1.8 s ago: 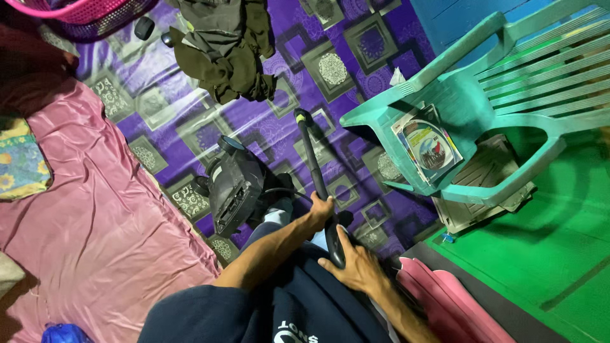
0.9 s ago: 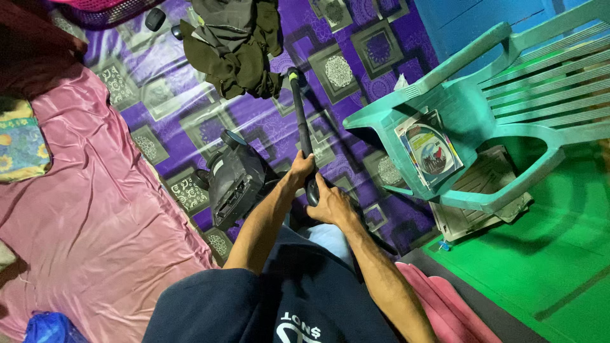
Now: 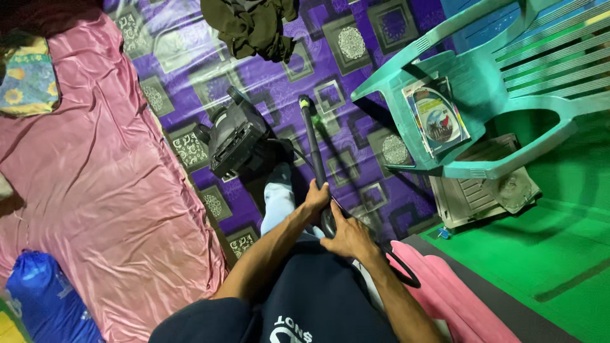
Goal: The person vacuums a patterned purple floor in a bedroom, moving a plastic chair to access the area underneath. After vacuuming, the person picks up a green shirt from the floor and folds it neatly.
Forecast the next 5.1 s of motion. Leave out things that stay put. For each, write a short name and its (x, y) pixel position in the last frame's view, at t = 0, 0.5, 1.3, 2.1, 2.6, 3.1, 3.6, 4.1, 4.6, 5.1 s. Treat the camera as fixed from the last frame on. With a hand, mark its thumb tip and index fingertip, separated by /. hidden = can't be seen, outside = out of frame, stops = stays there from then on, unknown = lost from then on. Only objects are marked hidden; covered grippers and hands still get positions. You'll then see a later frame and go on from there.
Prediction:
black vacuum wand with lime collar: (316, 160) (316, 185) (301, 122) (308, 179) (308, 145) (309, 104) (302, 132) (286, 134) (275, 119) (281, 121)
black wheeled vacuum body: (234, 135) (234, 135) (234, 135) (234, 135) (234, 135) (234, 135) (234, 135) (234, 135) (234, 135) (238, 118)
left hand: (327, 182)/(317, 178) (331, 211)/(323, 209) (308, 164)/(313, 164) (327, 206)/(326, 211) (319, 181)/(317, 183) (313, 136)/(311, 136) (282, 173)/(283, 175) (235, 184)/(226, 182) (234, 151)/(221, 134) (233, 146)/(226, 137)
right hand: (321, 240)/(336, 194) (324, 275)/(336, 229) (310, 193)/(316, 155) (314, 259)/(329, 214) (300, 222)/(321, 184) (302, 167)/(320, 135) (294, 203)/(311, 167) (276, 208)/(298, 172) (251, 205)/(281, 174) (251, 208)/(284, 181)

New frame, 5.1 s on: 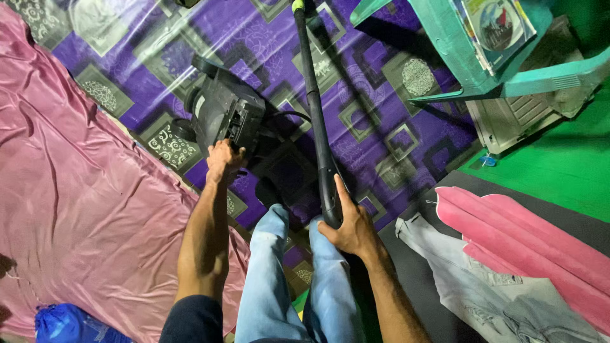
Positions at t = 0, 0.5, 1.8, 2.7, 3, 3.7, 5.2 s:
black vacuum wand with lime collar: (315, 103) (318, 101) (329, 88) (339, 97) (333, 81) (341, 38) (341, 38)
black wheeled vacuum body: (227, 112) (260, 150) (323, 149) (334, 155) (331, 155) (338, 117) (338, 117)
left hand: (245, 151)/(231, 143) (279, 172)/(270, 170) (356, 188)/(348, 174) (373, 201)/(359, 187) (348, 188)/(332, 181) (207, 183)/(192, 177) (122, 21)/(113, 9)
right hand: (324, 226)/(343, 174) (341, 227)/(360, 176) (392, 207)/(398, 176) (396, 205)/(410, 184) (397, 204)/(407, 179) (283, 185)/(290, 155) (194, 40)/(206, 24)

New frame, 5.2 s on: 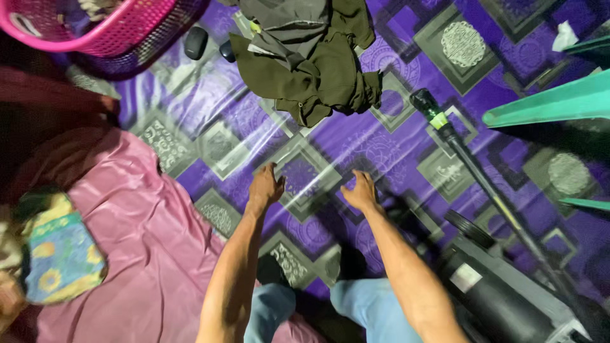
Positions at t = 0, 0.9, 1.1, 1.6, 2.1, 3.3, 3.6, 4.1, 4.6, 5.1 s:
olive green button shirt: (315, 80) (310, 72) (304, 87) (299, 113) (299, 118) (289, 146) (294, 155) (292, 166) (293, 160) (297, 161)
left hand: (283, 177)/(274, 164) (293, 127)/(294, 125) (282, 152)/(284, 149) (267, 179)/(264, 179) (250, 184)/(249, 185) (266, 182)/(267, 159) (262, 178)/(264, 160) (305, 182)/(313, 164) (304, 160)/(300, 140) (294, 157)/(296, 145)
right hand: (342, 186)/(354, 169) (338, 134)/(344, 119) (338, 132)/(342, 116) (329, 151)/(319, 130) (316, 170)/(317, 170) (320, 191)/(312, 164) (333, 176)/(333, 160) (361, 185)/(347, 163) (389, 176)/(388, 158) (387, 176)/(395, 160)

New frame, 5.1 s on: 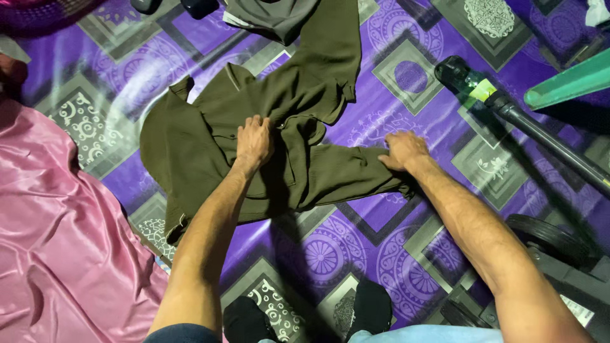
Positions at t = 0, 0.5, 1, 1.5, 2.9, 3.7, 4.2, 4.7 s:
olive green button shirt: (267, 152) (290, 164) (300, 145) (330, 160) (262, 143) (256, 143) (263, 134) (275, 140)
left hand: (263, 137)/(266, 123) (323, 168)/(316, 154) (299, 103)/(294, 91) (328, 133)/(331, 126) (180, 98)/(174, 91) (245, 183)/(236, 149) (240, 128)/(235, 119) (278, 114)/(271, 130)
right hand: (380, 158)/(387, 139) (316, 140)/(323, 143) (330, 108)/(325, 104) (344, 109)/(338, 107) (304, 136)/(309, 111) (310, 126)/(314, 131) (325, 97)/(328, 95) (291, 139)/(300, 123)

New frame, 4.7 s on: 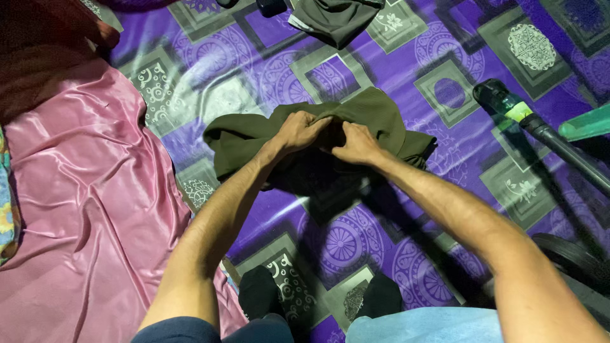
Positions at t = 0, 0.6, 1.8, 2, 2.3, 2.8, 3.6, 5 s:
olive green button shirt: (319, 145) (324, 139) (315, 114) (318, 149) (318, 156) (298, 159) (294, 155) (312, 130)
left hand: (329, 120)/(318, 134) (252, 130)/(251, 125) (267, 142)/(251, 142) (274, 161)/(266, 158) (283, 165)/(291, 136) (229, 178)/(214, 151) (327, 166)/(327, 137) (365, 173)/(371, 150)
right hand: (333, 146)/(344, 133) (388, 117)/(389, 110) (424, 156)/(433, 147) (404, 169)/(409, 149) (360, 165)/(362, 134) (332, 186)/(323, 152) (378, 169)/(378, 136) (412, 175)/(420, 177)

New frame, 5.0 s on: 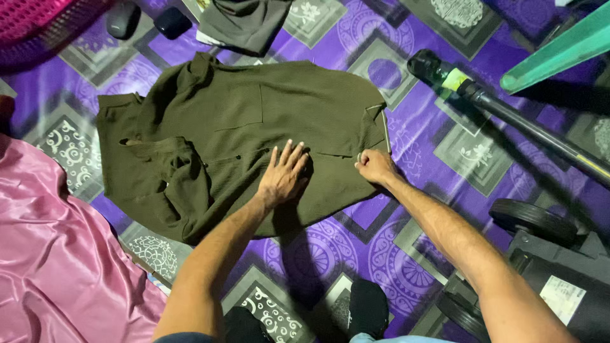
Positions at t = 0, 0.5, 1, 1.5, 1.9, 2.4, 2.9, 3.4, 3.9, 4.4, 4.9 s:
olive green button shirt: (243, 148) (244, 145) (252, 153) (249, 149) (247, 145) (245, 146) (245, 148) (247, 149) (249, 147) (264, 157) (261, 157)
left hand: (307, 177)/(306, 152) (289, 178)/(282, 152) (309, 231)/(319, 210) (296, 183)/(293, 183) (283, 176)/(280, 178) (291, 182)/(287, 175) (289, 170)/(286, 185) (301, 190)/(297, 187) (315, 220)/(317, 203) (293, 188)/(291, 170) (282, 199)/(281, 172)
right hand: (356, 163)/(364, 163) (387, 129)/(392, 124) (367, 184)/(376, 165) (314, 208)/(320, 193) (353, 173)/(375, 162) (363, 140)/(367, 139) (336, 162)/(340, 155) (322, 162)/(313, 155) (385, 190)/(383, 185) (347, 157)/(352, 154) (366, 159)/(375, 161)

